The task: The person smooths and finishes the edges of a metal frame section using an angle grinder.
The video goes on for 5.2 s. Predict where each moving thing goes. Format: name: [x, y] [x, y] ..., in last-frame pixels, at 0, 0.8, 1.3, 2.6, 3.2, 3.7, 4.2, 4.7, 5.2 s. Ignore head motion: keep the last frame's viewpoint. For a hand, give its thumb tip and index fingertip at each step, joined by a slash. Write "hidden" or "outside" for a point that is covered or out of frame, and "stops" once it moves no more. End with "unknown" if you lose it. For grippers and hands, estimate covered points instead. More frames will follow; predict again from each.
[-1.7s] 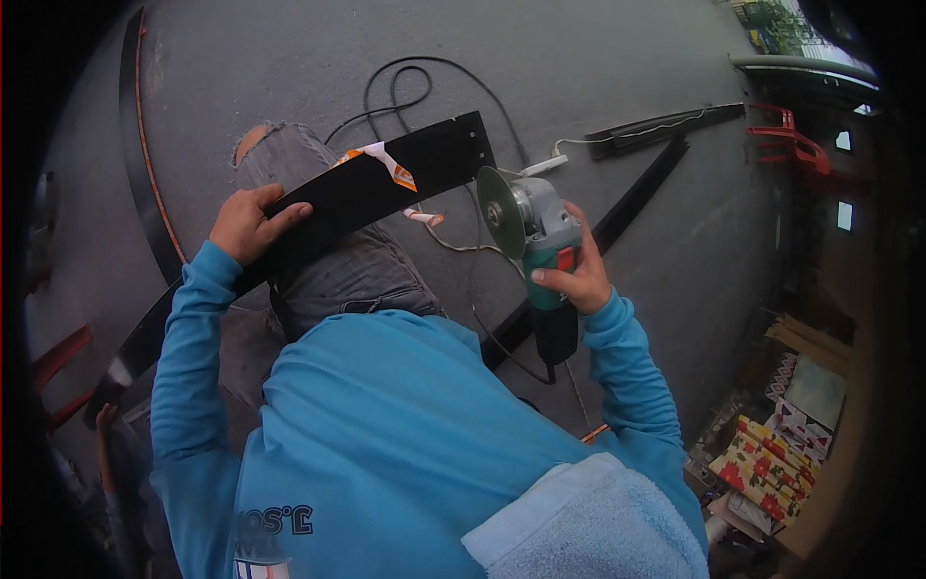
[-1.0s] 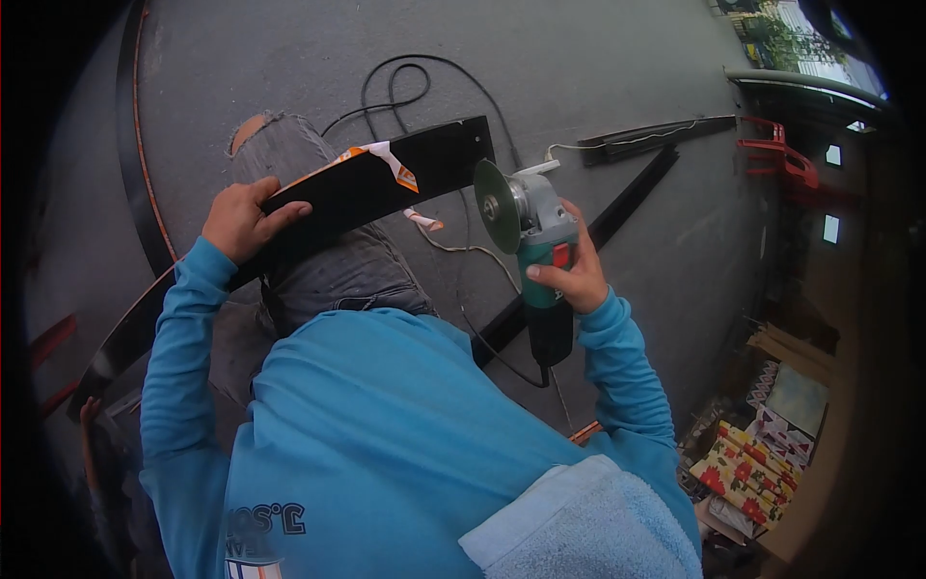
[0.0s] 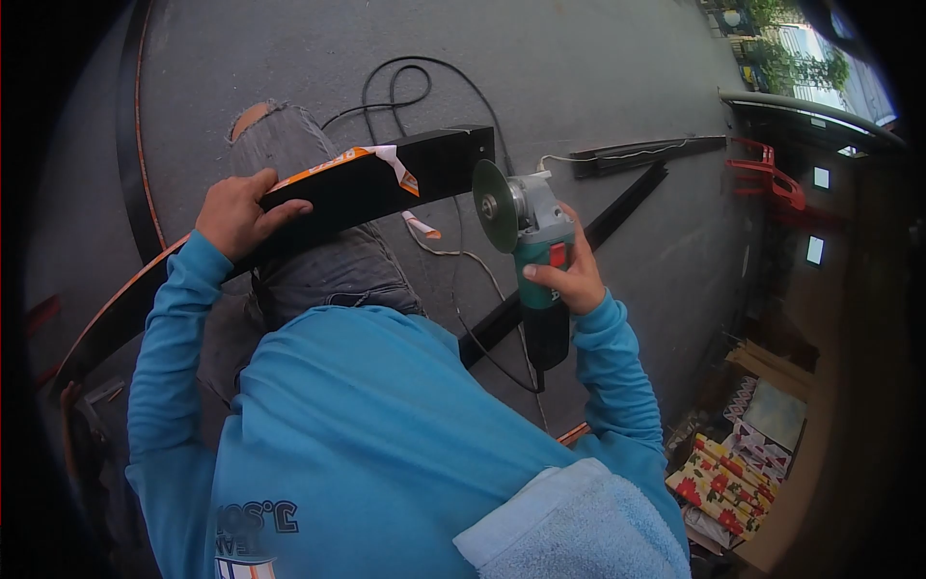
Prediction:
green angle grinder: [537, 262] [544, 247] [545, 242] [547, 230] [550, 223] [550, 217] stops
right hand: [531, 271]/[548, 200] [547, 254]/[538, 194] [549, 250]/[537, 189] [551, 233]/[540, 172] [552, 224]/[540, 164] [553, 216]/[540, 157] stops

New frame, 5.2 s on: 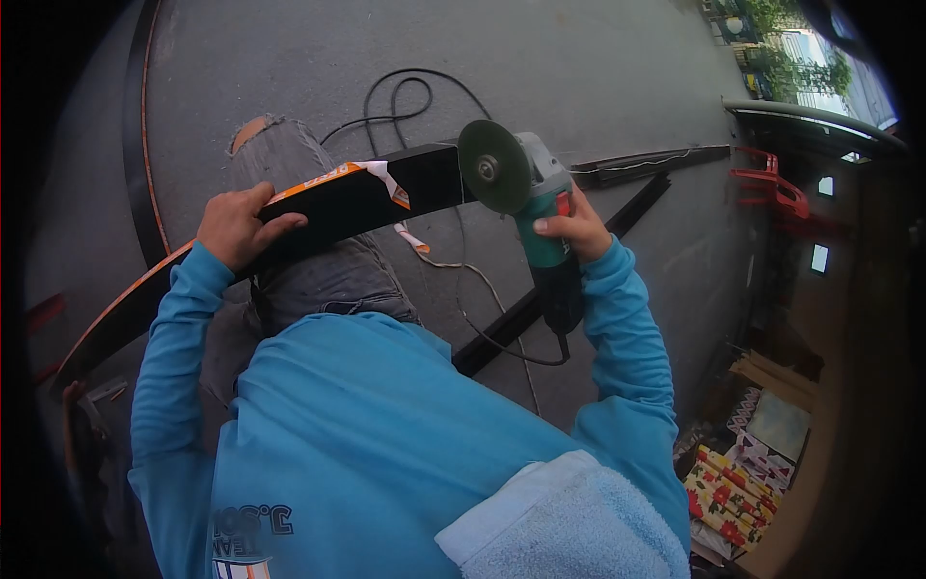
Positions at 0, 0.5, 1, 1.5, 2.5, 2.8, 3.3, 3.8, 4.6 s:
green angle grinder: [540, 227] [537, 232] [537, 235] [535, 237] [553, 242] [543, 226] [523, 211] [529, 190] [515, 184]
black rectangular metal tube with orange tape: [272, 233] [272, 232] [272, 231] [273, 230] [282, 218] [292, 228] stops
left hand: [301, 220]/[265, 209] [300, 219]/[264, 208] [300, 220]/[264, 209] [300, 219]/[265, 208] [277, 245]/[277, 219] [286, 262]/[285, 242] [292, 268]/[294, 251] stops
right hand: [541, 225]/[530, 168] [540, 233]/[530, 174] [539, 235]/[528, 178] [536, 238]/[525, 181] [548, 264]/[565, 201] [542, 256]/[558, 193] [537, 238]/[540, 181] [542, 217]/[547, 162] [532, 211]/[533, 153]

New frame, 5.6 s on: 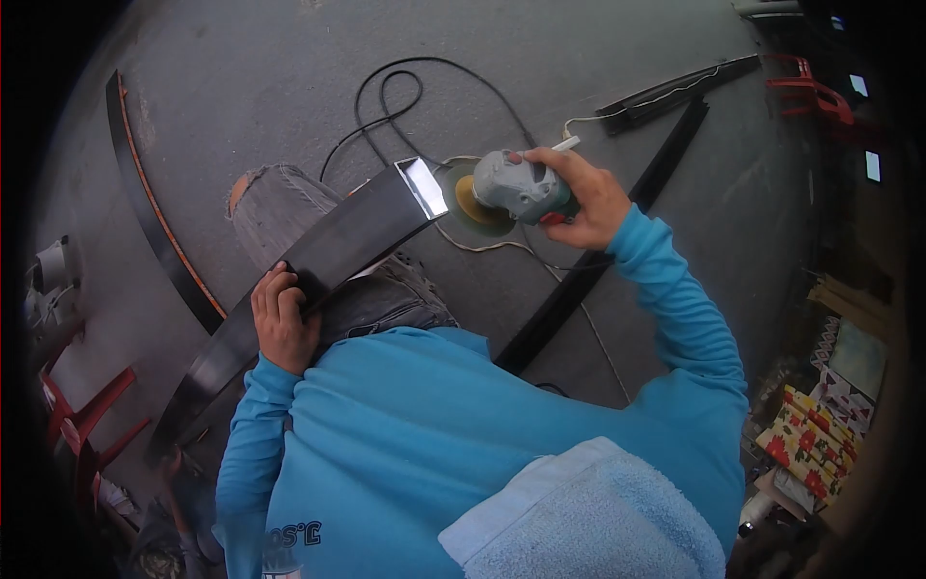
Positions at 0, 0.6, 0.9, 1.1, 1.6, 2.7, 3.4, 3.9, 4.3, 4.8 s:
green angle grinder: [518, 190] [509, 162] [506, 177] [488, 184] [466, 172] [518, 223] [495, 244] [571, 238] [576, 242] [590, 188]
black rectangular metal tube with orange tape: [295, 275] [294, 279] [286, 284] [273, 293] [241, 326] [225, 345] [231, 351] [230, 356] [240, 327] [251, 343]
left hand: [305, 308]/[298, 297] [305, 309]/[298, 299] [305, 308]/[298, 299] [304, 306]/[299, 296] [306, 306]/[301, 295] [303, 305]/[298, 279] [308, 313]/[300, 288] [303, 314]/[286, 279] [290, 286]/[264, 250] [574, 297]/[552, 257]
right hand: [547, 215]/[530, 152] [537, 188]/[519, 128] [534, 205]/[521, 137] [523, 210]/[500, 140] [517, 191]/[481, 124] [536, 256]/[536, 170] [526, 260]/[518, 199] [581, 231]/[574, 181] [610, 213]/[560, 196] [569, 205]/[551, 177]

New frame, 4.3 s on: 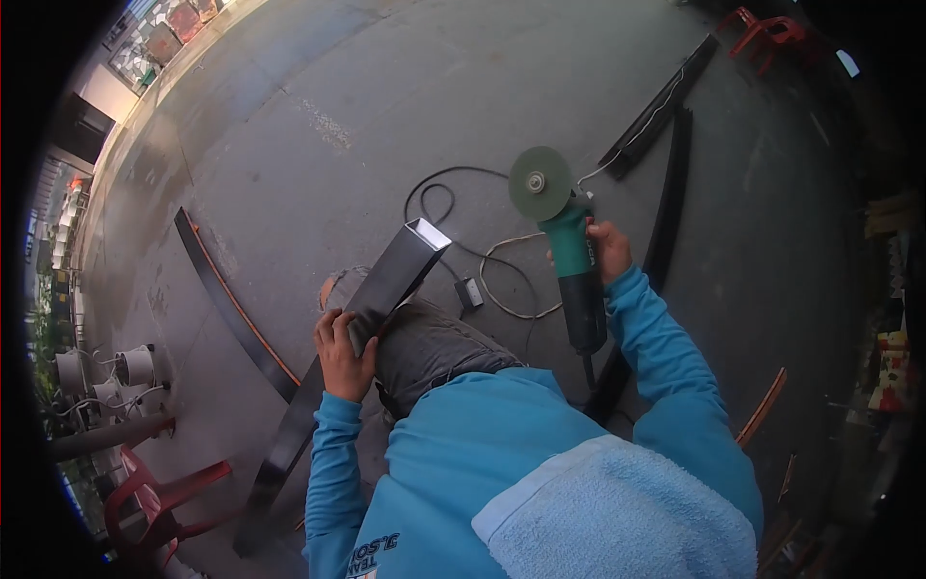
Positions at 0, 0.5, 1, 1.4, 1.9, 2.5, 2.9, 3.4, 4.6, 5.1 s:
green angle grinder: [569, 249] [554, 204] [575, 262] [598, 270] [591, 273] [585, 264] stops
black rectangular metal tube with orange tape: [340, 352] [348, 356] [350, 339] [344, 360] [344, 360] [268, 458] [174, 554] hidden hidden hidden
left hand: [377, 341]/[354, 313] [582, 289]/[563, 272] [341, 369]/[334, 362] [299, 480]/[298, 482] [302, 484]/[307, 491] [253, 480]/[273, 460] [181, 570]/[172, 539] unknown
right hand: [592, 222]/[555, 227] [543, 220]/[535, 212] [561, 271]/[570, 273] [586, 275]/[591, 280] [582, 280]/[600, 286] [318, 355]/[301, 330] [185, 443]/[179, 403] unknown

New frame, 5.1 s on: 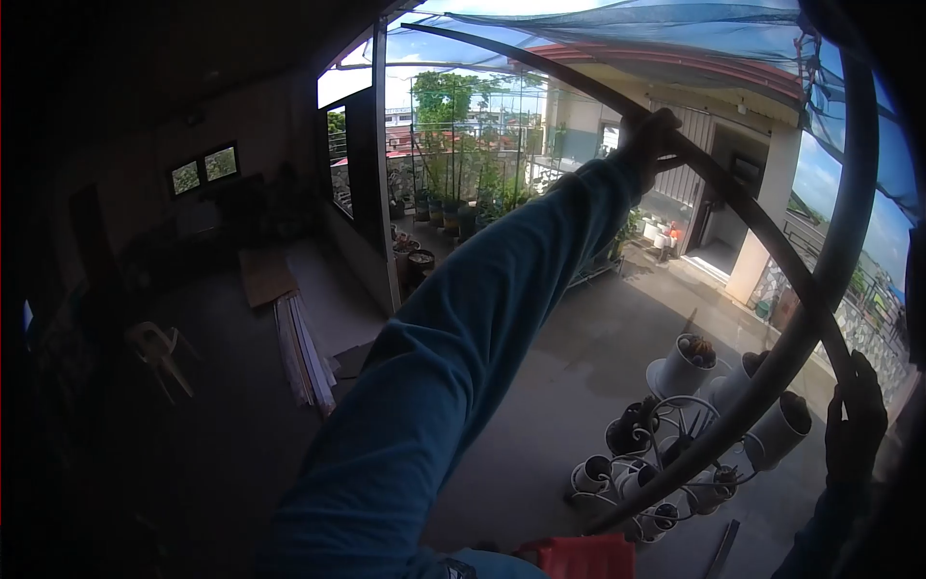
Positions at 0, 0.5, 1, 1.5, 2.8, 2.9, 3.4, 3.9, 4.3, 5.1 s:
black rectangular metal tube with orange tape: [687, 152] hidden hidden hidden hidden hidden [687, 398] outside outside hidden

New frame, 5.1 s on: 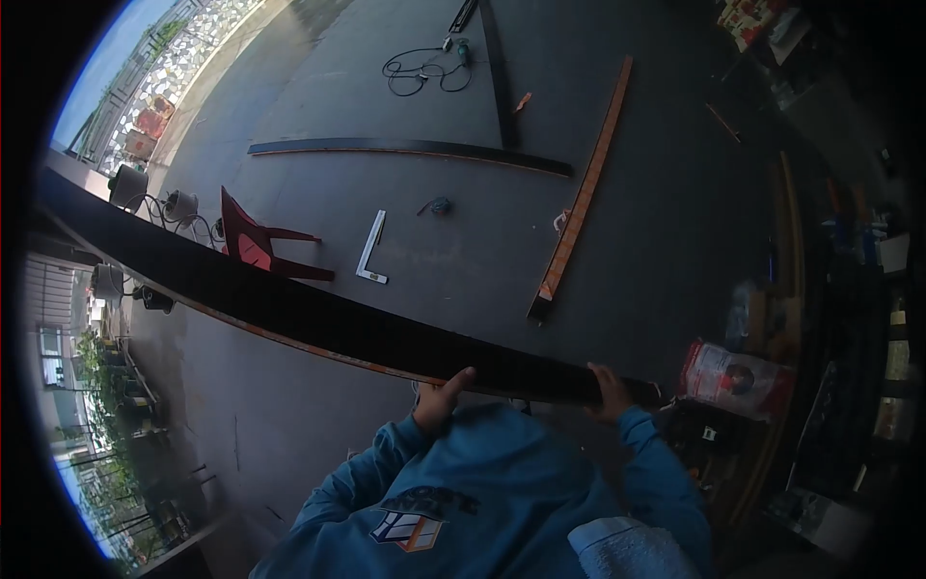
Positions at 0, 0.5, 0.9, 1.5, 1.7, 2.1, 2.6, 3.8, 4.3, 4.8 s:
black rectangular metal tube with orange tape: [362, 337] [529, 290] [480, 244] [342, 146] [320, 136] [315, 118] [350, 94] [487, 166] [516, 133] [516, 133]
red plastic chair: [255, 243] [255, 243] [255, 243] [242, 232] [240, 235] [234, 281] [237, 204] hidden hidden hidden
metal profile wrapped in orange film: [589, 181] [589, 181] [589, 181] [589, 181] [589, 181] [589, 181] [589, 181] [588, 195] [626, 170] [621, 180]
left hand: [466, 365]/[464, 359] [504, 305]/[508, 306] [479, 279]/[487, 280] [239, 227]/[219, 221] [228, 248]/[222, 245] [209, 339]/[199, 329] [402, 182]/[420, 161] [472, 172]/[477, 167] [541, 168]/[540, 162] [618, 171]/[616, 184]
right hand: [587, 404]/[592, 363] [638, 446]/[649, 407] [613, 426]/[625, 387] [480, 271]/[497, 242] [439, 232]/[455, 205] [423, 208]/[436, 181] [441, 192]/[444, 161] [560, 252]/[579, 256] [606, 226]/[627, 220] [595, 243]/[614, 244]

